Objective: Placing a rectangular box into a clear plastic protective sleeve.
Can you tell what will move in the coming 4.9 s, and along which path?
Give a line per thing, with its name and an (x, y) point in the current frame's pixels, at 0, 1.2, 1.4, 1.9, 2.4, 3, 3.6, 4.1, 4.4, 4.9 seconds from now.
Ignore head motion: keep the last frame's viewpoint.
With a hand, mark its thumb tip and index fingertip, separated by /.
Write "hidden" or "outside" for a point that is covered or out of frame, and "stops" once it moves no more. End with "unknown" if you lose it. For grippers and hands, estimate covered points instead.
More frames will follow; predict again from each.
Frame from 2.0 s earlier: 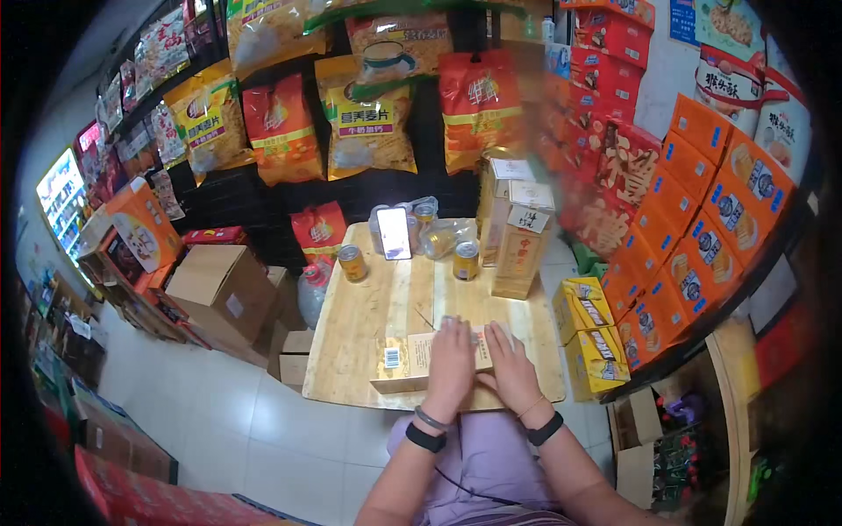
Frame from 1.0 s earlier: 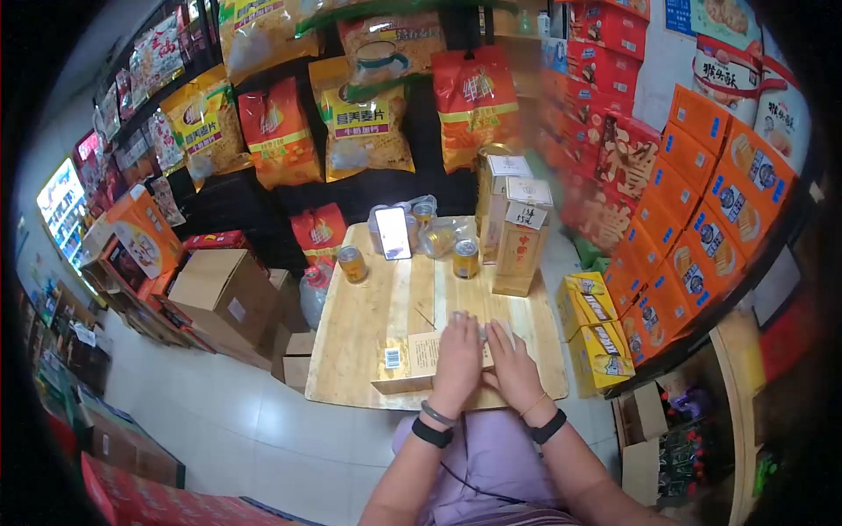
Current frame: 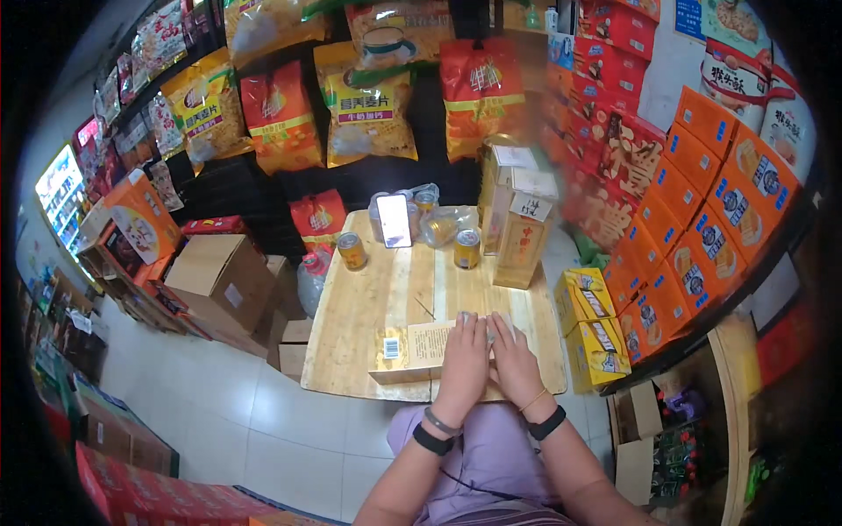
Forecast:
small gray cloth: (466, 320) (384, 328) (381, 323) (472, 311) (388, 327) (362, 335) (379, 326) (461, 314) (383, 331) (467, 303)
left hand: (486, 346)/(480, 320) (384, 333)/(376, 320) (389, 329)/(379, 313) (493, 337)/(483, 315) (425, 342)/(413, 321) (398, 345)/(381, 327) (408, 340)/(395, 321) (484, 334)/(475, 316) (410, 349)/(401, 331) (479, 332)/(474, 307)
right hand: (486, 368)/(492, 318) (492, 336)/(509, 307) (489, 325)/(499, 303) (498, 321)/(489, 304) (491, 335)/(491, 305) (487, 343)/(491, 308) (491, 329)/(492, 304) (485, 330)/(492, 302) (477, 337)/(494, 304) (476, 363)/(489, 306)

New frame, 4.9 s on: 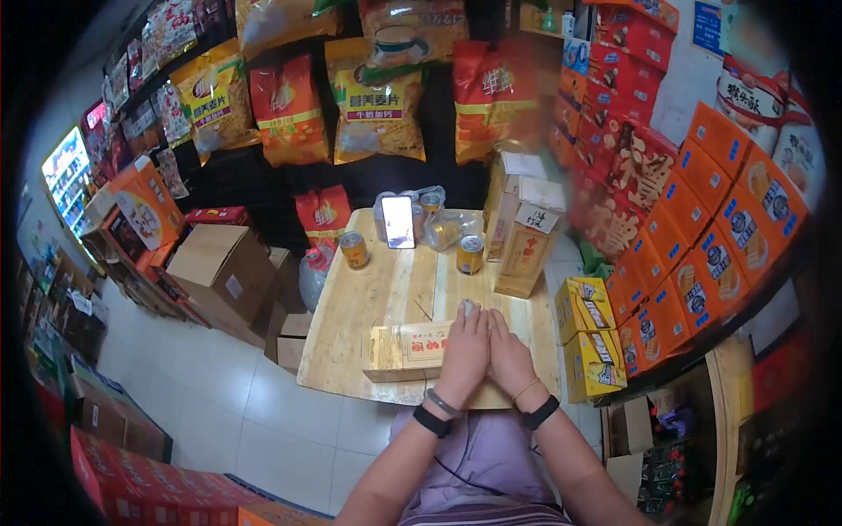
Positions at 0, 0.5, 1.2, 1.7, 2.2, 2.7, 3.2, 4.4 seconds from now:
small gray cloth: (468, 308) (363, 327) (438, 332) (416, 315) (425, 341) (458, 305) (367, 326) (437, 310)
left hand: (479, 337)/(475, 312) (389, 344)/(379, 327) (453, 358)/(449, 333) (438, 333)/(428, 311) (433, 355)/(424, 332) (474, 333)/(469, 304) (393, 349)/(379, 320) (458, 341)/(455, 319)

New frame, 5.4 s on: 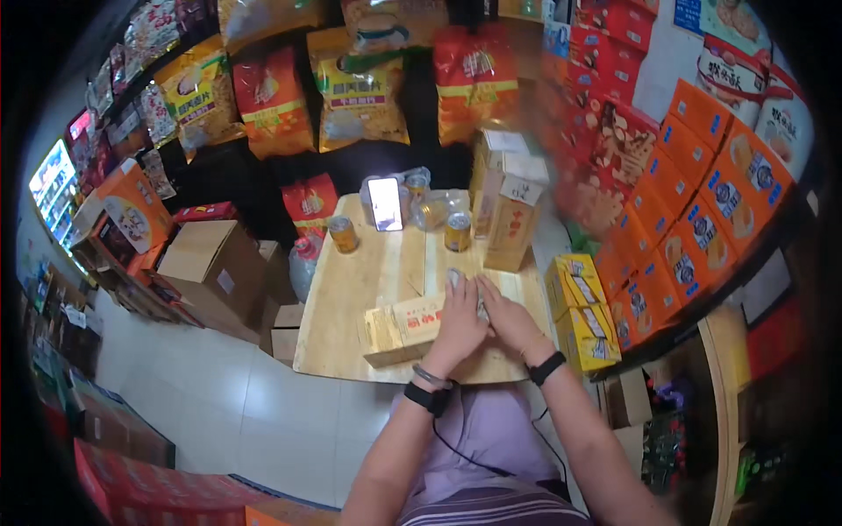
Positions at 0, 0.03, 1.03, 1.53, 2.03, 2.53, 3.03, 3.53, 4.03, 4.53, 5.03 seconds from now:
small gray cloth: (455, 279) (450, 280) (432, 293) (376, 309) (467, 282) (435, 295) (383, 305) (472, 286) (391, 312) (419, 290) (460, 292)
left hand: (482, 313)/(471, 280) (479, 316)/(468, 280) (401, 364)/(372, 309) stops
right hand: (488, 327)/(481, 282) (485, 331)/(480, 283) (442, 329)/(433, 305) (385, 346)/(378, 320) (463, 317)/(461, 292) (444, 331)/(434, 305) (398, 340)/(388, 315) (469, 318)/(468, 296) (411, 343)/(401, 321) (428, 327)/(423, 301) (464, 329)/(456, 303)

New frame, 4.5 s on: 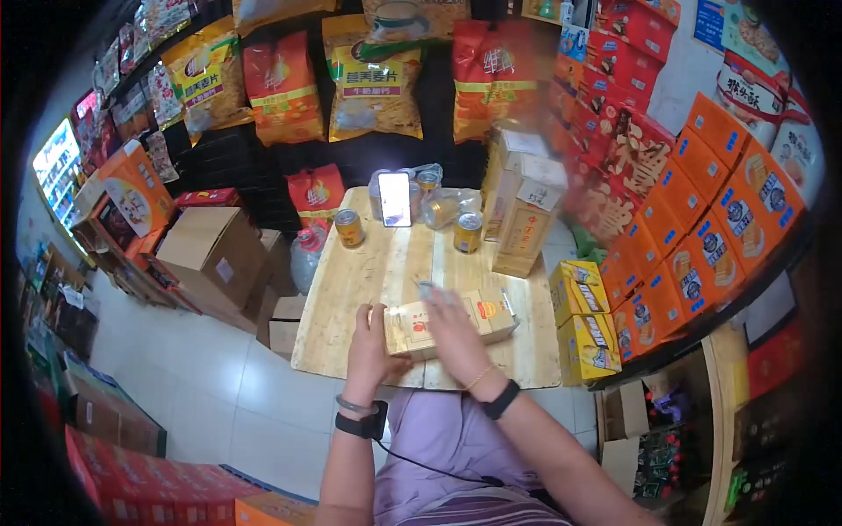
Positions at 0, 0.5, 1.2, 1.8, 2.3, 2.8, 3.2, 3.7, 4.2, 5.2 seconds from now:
small gray cloth: (428, 289) (470, 294) (432, 315) (386, 315) (449, 286) (441, 308) (413, 291) (477, 288) (388, 311) (432, 304)
right hand: (435, 328)/(431, 301) (472, 332)/(465, 305) (450, 350)/(436, 323) (407, 351)/(395, 324) (452, 323)/(449, 298) (456, 344)/(445, 317) (419, 327)/(416, 299) (479, 328)/(473, 300) (409, 344)/(399, 318) (440, 335)/(433, 313)

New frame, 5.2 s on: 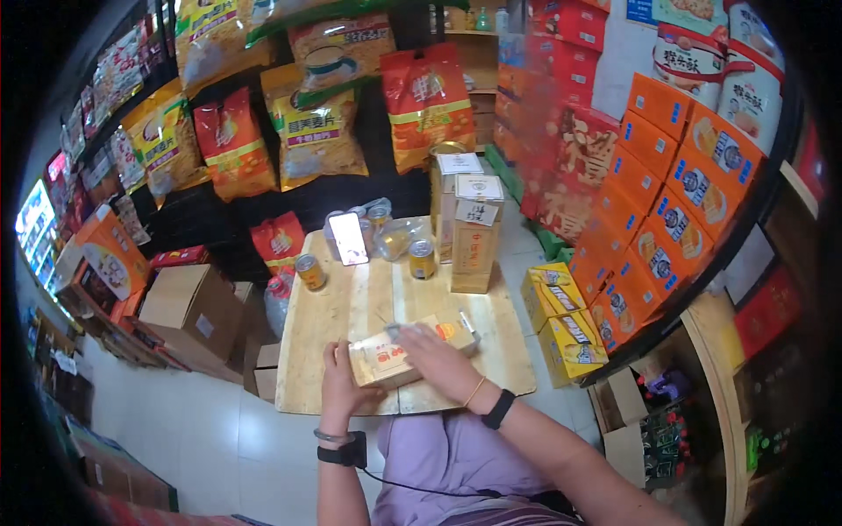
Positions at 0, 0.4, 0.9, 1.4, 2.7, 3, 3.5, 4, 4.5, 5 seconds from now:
small gray cloth: (397, 333) (397, 316) (420, 320) (368, 332) (409, 321) (408, 319) (385, 348) (397, 337) (404, 327) (416, 331)
left hand: (382, 394)/(345, 343) (383, 391)/(347, 340) (385, 393)/(349, 341) (382, 392)/(345, 341) (383, 391)/(348, 342) (383, 393)/(348, 343) (378, 390)/(344, 339) (379, 391)/(345, 339) (411, 337)/(400, 317) (437, 347)/(422, 323)
right hand: (410, 361)/(401, 341) (391, 349)/(393, 324) (432, 351)/(419, 329) (381, 358)/(364, 336) (413, 341)/(404, 320) (413, 340)/(406, 315) (390, 359)/(386, 343) (395, 359)/(389, 341) (398, 359)/(406, 301) (446, 363)/(438, 303)

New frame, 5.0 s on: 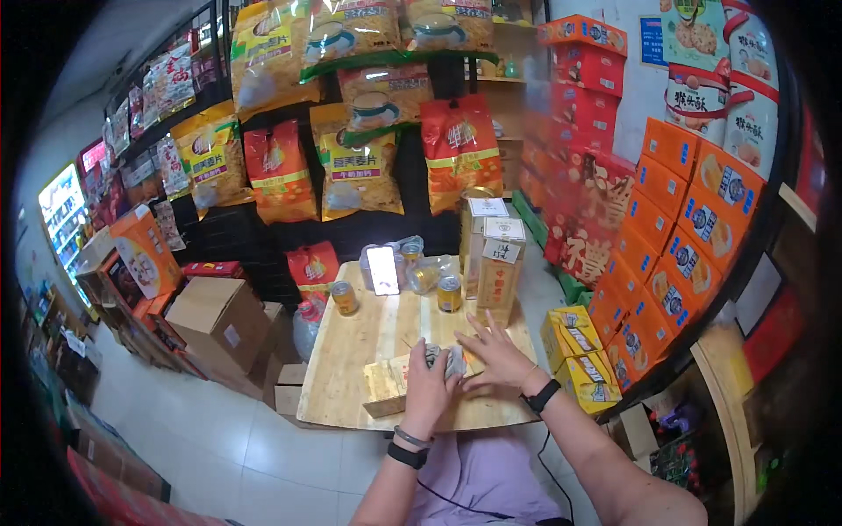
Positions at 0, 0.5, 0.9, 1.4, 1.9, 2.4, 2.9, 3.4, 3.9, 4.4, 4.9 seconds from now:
small gray cloth: (438, 356) (397, 355) (467, 350) (391, 369) (464, 353) (404, 362) (444, 371) (434, 359) (418, 378) (458, 355) (380, 375)
left hand: (457, 373)/(445, 349) (410, 370)/(406, 350) (468, 360)/(463, 336) (391, 380)/(382, 358) (464, 366)/(460, 343) (409, 373)/(400, 350) (444, 384)/(440, 359) (433, 366)/(429, 345) (423, 392)/(417, 366) (455, 363)/(450, 340) (382, 389)/(373, 367)

